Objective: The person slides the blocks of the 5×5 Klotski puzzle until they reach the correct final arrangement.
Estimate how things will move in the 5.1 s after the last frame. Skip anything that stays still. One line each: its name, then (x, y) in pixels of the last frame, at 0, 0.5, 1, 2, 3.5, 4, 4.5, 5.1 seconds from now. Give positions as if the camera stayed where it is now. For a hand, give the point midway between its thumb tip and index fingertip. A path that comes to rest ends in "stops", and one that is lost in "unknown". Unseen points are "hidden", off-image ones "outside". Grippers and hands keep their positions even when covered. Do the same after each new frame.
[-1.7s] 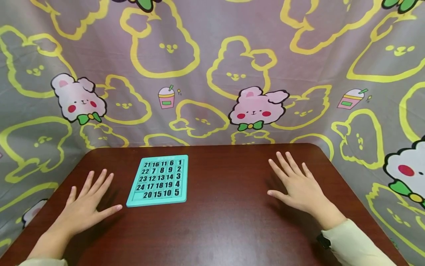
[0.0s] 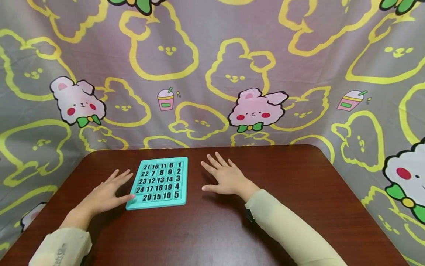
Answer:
teal sliding number puzzle board: (159, 183) (159, 183) (159, 183) (159, 183) (160, 185) (164, 187) (170, 191) (180, 196)
left hand: (134, 186) (135, 187) (134, 190) (135, 193) (137, 195) (141, 198) (145, 202) (154, 207)

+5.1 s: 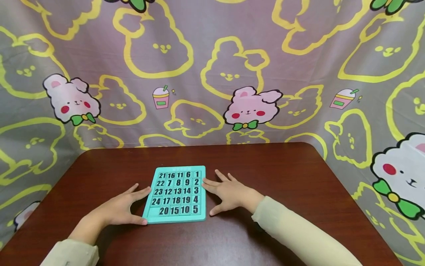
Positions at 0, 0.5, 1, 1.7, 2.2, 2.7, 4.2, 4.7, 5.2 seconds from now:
teal sliding number puzzle board: (175, 194) (188, 197) (197, 199) (207, 202) (214, 204) (221, 205) stops
teal tile number 24: (156, 202) (156, 202) (156, 202) (156, 202) (156, 202) (156, 202) (156, 202) (156, 202) (200, 210)
left hand: (150, 205) (160, 209) (169, 210) (179, 213) (186, 215) (192, 217) (193, 213) (199, 222) (199, 225)

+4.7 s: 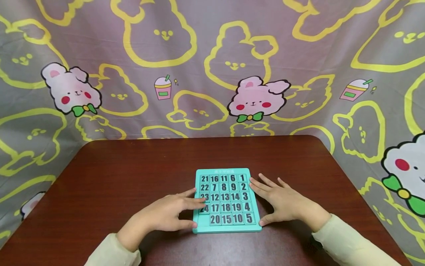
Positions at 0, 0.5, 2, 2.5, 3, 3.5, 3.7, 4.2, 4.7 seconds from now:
teal tile number 24: (205, 208) (205, 209) (204, 219) stops
teal tile number 23: (205, 197) (205, 197) (205, 197) (205, 197) (204, 195) (203, 200) (203, 204) stops
left hand: (202, 216) (203, 220) (202, 222) (201, 203) (202, 203) (201, 208) (201, 211) (201, 210) (201, 196)

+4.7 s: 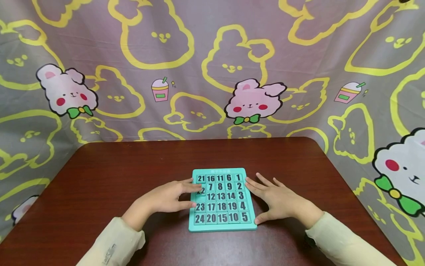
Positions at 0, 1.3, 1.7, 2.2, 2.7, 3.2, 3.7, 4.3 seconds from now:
left hand: (199, 198) (201, 202) (202, 205) (201, 203) (200, 193) (201, 187) stops

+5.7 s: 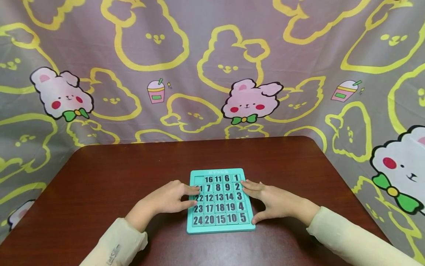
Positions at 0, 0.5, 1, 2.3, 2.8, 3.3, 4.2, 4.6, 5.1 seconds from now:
teal tile number 16: (209, 180) (209, 180) (210, 179) (201, 180) (200, 180) (200, 181) hidden hidden hidden
teal tile number 11: (218, 179) (218, 179) (218, 179) (218, 179) (218, 179) (218, 179) (218, 180) (212, 179) (209, 180)
left hand: (199, 199) (199, 196) (207, 187) (204, 189) (204, 188) (215, 188) (221, 190) (216, 190) (212, 190)

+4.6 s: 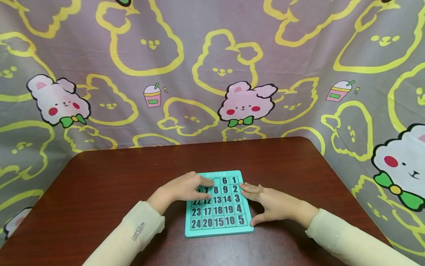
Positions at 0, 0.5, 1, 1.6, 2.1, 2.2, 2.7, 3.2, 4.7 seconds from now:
teal tile number 6: (224, 181) (224, 181) (224, 181) (225, 181) (224, 181) (223, 180) (216, 182) (215, 182) hidden
left hand: (213, 192) (209, 193) (217, 190) (227, 191) (227, 192) (226, 192) (220, 192) (219, 191) (232, 190)

